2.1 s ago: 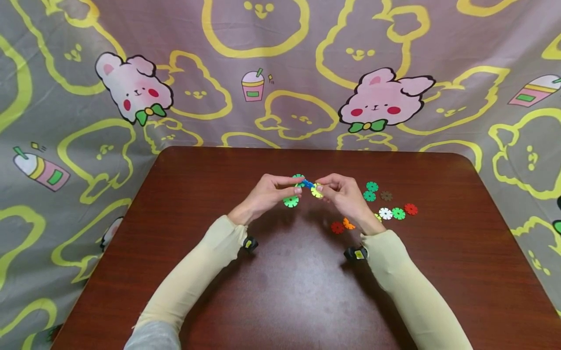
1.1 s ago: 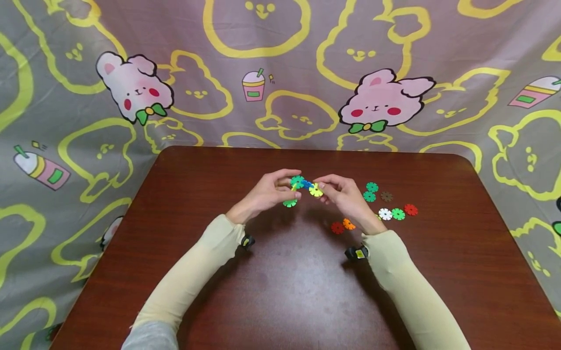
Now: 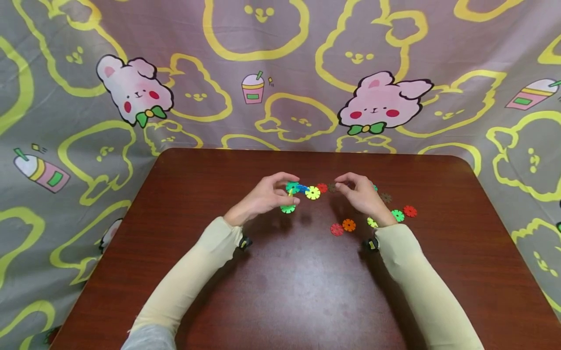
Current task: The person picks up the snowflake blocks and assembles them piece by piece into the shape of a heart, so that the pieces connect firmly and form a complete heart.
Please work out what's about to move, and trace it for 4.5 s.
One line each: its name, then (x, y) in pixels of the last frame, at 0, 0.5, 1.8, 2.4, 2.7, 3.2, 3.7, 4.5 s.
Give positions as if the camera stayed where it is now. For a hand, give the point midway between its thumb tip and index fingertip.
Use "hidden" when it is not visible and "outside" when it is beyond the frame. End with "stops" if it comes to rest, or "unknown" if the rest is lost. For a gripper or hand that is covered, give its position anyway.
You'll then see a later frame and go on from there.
multicolored snowflake block chain: (295, 192) (293, 191) (290, 194) (284, 190) stops
red snowflake block: (322, 188) (322, 188) (319, 208) (317, 205) (314, 194) (312, 191) stops
left hand: (299, 191) (298, 193) (298, 193) (291, 188) (287, 185) (287, 184) (294, 181) (295, 183)
right hand: (335, 185) (327, 194) (321, 211) (316, 205) (314, 196) (311, 194) (310, 192) (308, 191)

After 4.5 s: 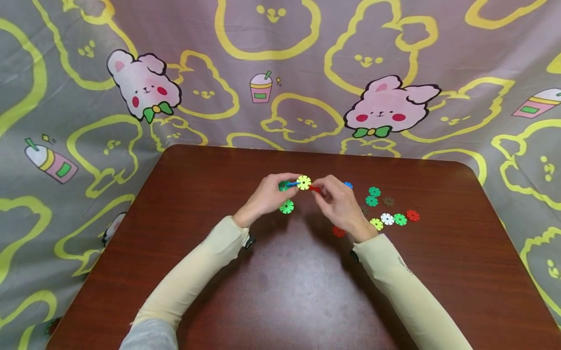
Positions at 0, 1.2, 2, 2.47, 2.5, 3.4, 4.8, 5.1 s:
multicolored snowflake block chain: (287, 189) (290, 190) (290, 195) (285, 199) stops
brown snowflake block: hidden hidden hidden (337, 189) (337, 189) (338, 191) (320, 189) (319, 188)
right hand: (313, 191) (314, 190) (318, 189) (345, 172) (346, 172) (336, 190) (323, 188) (321, 186)

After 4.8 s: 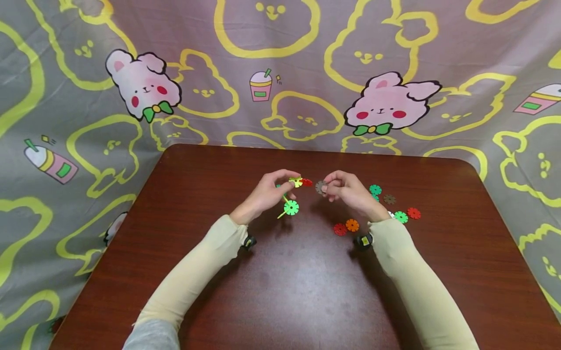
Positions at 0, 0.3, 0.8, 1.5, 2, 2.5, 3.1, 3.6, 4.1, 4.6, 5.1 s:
blue snowflake block: (348, 184) (348, 184) (348, 184) (348, 184) (348, 184) (348, 184) (348, 184) (348, 184) (347, 187) (342, 192) (339, 199)
right hand: (323, 186) (321, 185) (320, 183) (319, 183) (317, 181) (320, 181) (329, 176) (350, 178) (344, 188) (345, 192) (341, 201)

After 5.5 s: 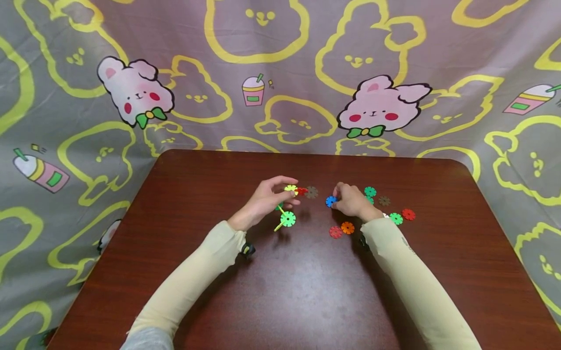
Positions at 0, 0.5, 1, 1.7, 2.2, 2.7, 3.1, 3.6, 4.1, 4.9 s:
brown snowflake block: (311, 193) (308, 187) (306, 189) (306, 188) (303, 189) stops
blue snowflake block: (331, 201) (328, 196) (321, 189) (317, 189) (314, 190) stops
right hand: (333, 203) (330, 195) (324, 189) (317, 191) (315, 192) (313, 192) (313, 193) (333, 178) (355, 192) (358, 211)

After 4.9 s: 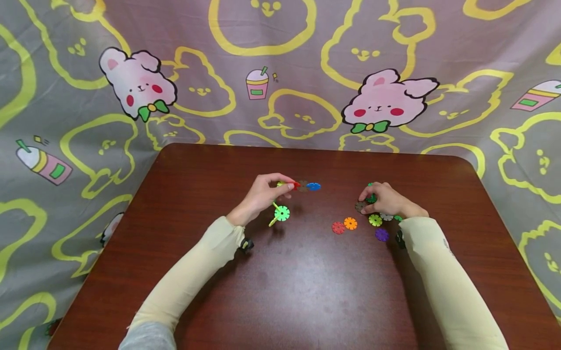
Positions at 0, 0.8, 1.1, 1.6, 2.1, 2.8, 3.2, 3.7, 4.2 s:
brown snowflake block: (361, 207) (344, 193) (334, 191) (330, 189) stops
right hand: (361, 207) (346, 191) (337, 190) (332, 187) (330, 188) (326, 186) stops

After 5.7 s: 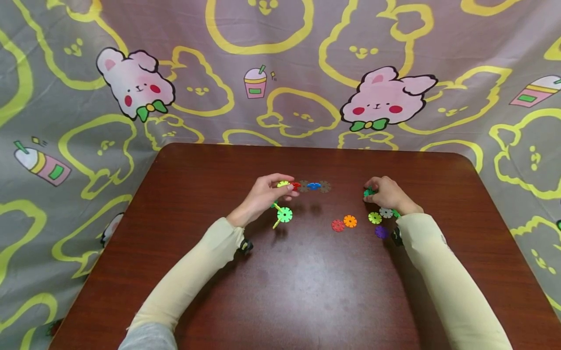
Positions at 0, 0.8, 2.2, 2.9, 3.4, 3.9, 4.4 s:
dark green snowflake block: (368, 194) (368, 196) (339, 186) (334, 185) (332, 183) stops
right hand: (365, 193) (366, 197) (336, 189) (332, 187) (330, 186) stops

